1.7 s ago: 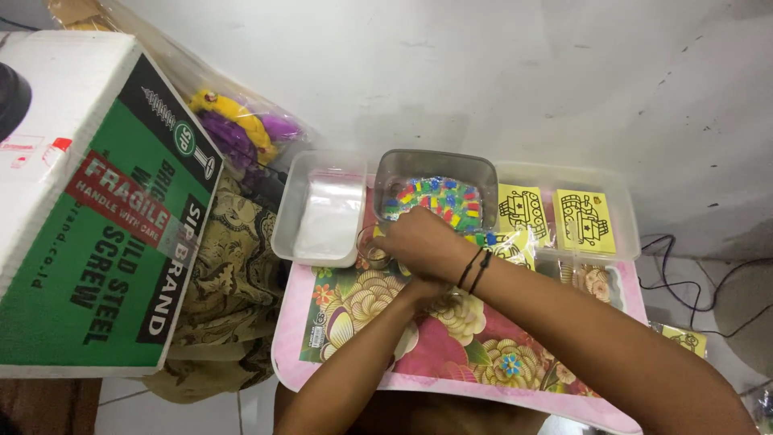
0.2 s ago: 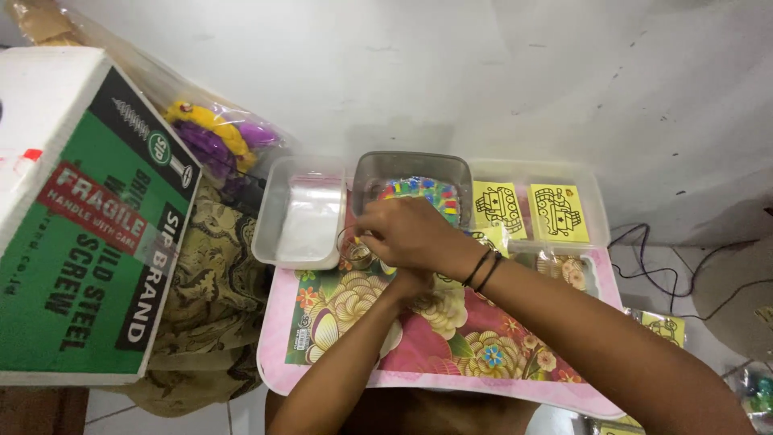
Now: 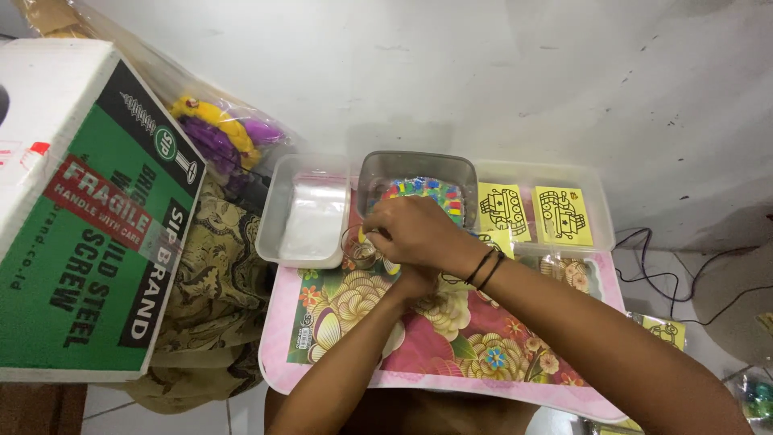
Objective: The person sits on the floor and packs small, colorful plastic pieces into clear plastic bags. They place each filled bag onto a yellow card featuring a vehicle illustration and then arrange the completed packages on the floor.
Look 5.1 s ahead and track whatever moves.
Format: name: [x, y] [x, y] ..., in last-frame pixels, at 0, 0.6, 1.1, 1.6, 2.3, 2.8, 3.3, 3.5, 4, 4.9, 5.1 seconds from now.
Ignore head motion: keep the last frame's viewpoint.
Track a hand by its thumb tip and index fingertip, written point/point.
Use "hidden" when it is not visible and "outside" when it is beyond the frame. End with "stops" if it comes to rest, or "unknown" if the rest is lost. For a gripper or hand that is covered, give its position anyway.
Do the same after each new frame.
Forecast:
bagged yellow car card with colorful pieces: [489, 248] [474, 261] [458, 246] [463, 248] [461, 251] [462, 247] [459, 248] [463, 250] stops
left hand: [444, 265]/[446, 268] [463, 246]/[465, 255] [437, 234]/[441, 243] [440, 232]/[443, 240] [441, 234]/[446, 243] [438, 232]/[441, 237] [433, 234]/[431, 240] [438, 235]/[440, 244] [455, 239]/[457, 246] [472, 250]/[464, 231] [473, 252]/[466, 236]
right hand: [371, 238]/[378, 235] [482, 229]/[480, 227] [547, 260]/[544, 265] [519, 264]/[531, 270] [521, 277]/[536, 278] [534, 273]/[544, 269] [537, 235]/[533, 228] [520, 243]/[519, 226] [498, 252]/[496, 238] [523, 238]/[506, 241] [520, 236]/[517, 250]

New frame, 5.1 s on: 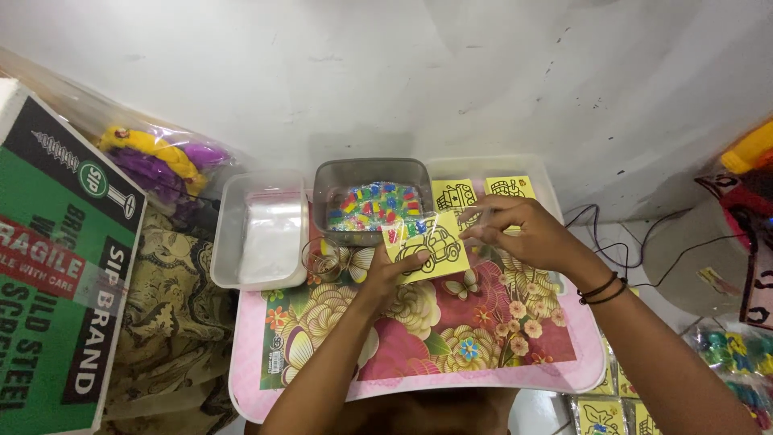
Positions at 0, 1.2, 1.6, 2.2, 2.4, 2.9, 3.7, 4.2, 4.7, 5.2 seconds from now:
bagged yellow car card with colorful pieces: [426, 248] [419, 233] [457, 252] [443, 265] [443, 267] [443, 265] [452, 263] [453, 254] [452, 267] [454, 267]
left hand: [431, 252]/[424, 237] [419, 245]/[416, 240] [420, 249]/[431, 238] [432, 245]/[431, 245] [423, 242]/[426, 250] [425, 238]/[429, 247] [422, 240]/[426, 235] [420, 239]/[424, 245] [419, 240]/[431, 233] [425, 244]/[424, 265]
right hand: [471, 230]/[472, 244] [461, 250]/[478, 190] [480, 230]/[489, 167] [468, 248]/[458, 211] [468, 250]/[458, 212] [468, 248]/[476, 182] [463, 260]/[452, 234] [473, 245]/[467, 240] [473, 245]/[479, 255] [479, 232]/[474, 237]

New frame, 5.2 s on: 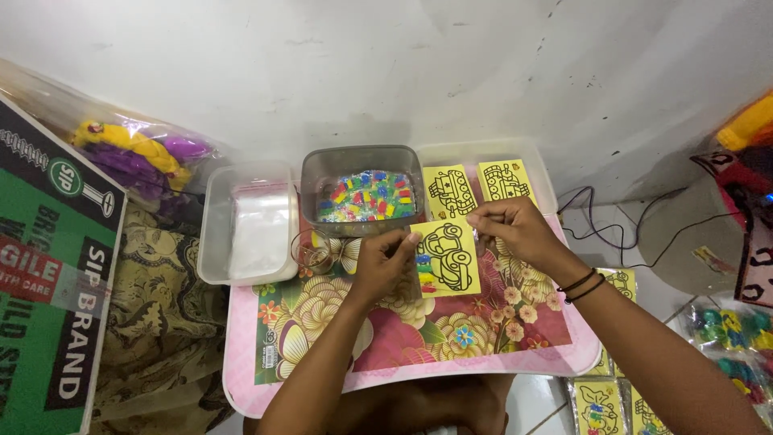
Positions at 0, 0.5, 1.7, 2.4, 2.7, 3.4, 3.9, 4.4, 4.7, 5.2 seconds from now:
bagged yellow car card with colorful pieces: [446, 257] [442, 254] [632, 239] [700, 335] [637, 342] [586, 329] [575, 332] [613, 354] [613, 354] hidden
left hand: [415, 234]/[415, 256] [414, 228]/[417, 247] [425, 255]/[414, 279] [422, 249]/[415, 283] [419, 248]/[414, 279] [416, 246]/[415, 273] [416, 245]/[416, 272] [415, 247]/[410, 279] [412, 258]/[415, 275] [363, 261]/[370, 265]
right hand: [470, 221]/[464, 226] [461, 243]/[467, 240] [659, 217]/[658, 211] [725, 325]/[731, 334] [657, 328]/[657, 335] [559, 334]/[579, 312] [561, 333]/[569, 321] [652, 290]/[653, 276] [482, 271]/[475, 263] [416, 273]/[430, 277]

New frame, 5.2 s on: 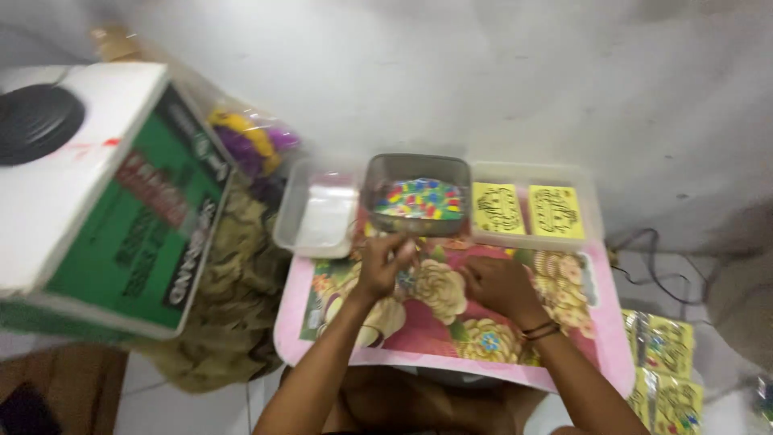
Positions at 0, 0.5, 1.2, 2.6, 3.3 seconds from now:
empty clear plastic bag: hidden [335, 207] [324, 158] [468, 264] [478, 254]
left hand: [416, 246]/[420, 252] [334, 215]/[332, 212] [326, 164]/[320, 161] [454, 264]/[448, 234] [456, 252]/[454, 258]
right hand: [460, 271]/[473, 278] [464, 273]/[481, 278] [465, 274]/[482, 281] [509, 254]/[506, 250] [508, 253]/[508, 253]

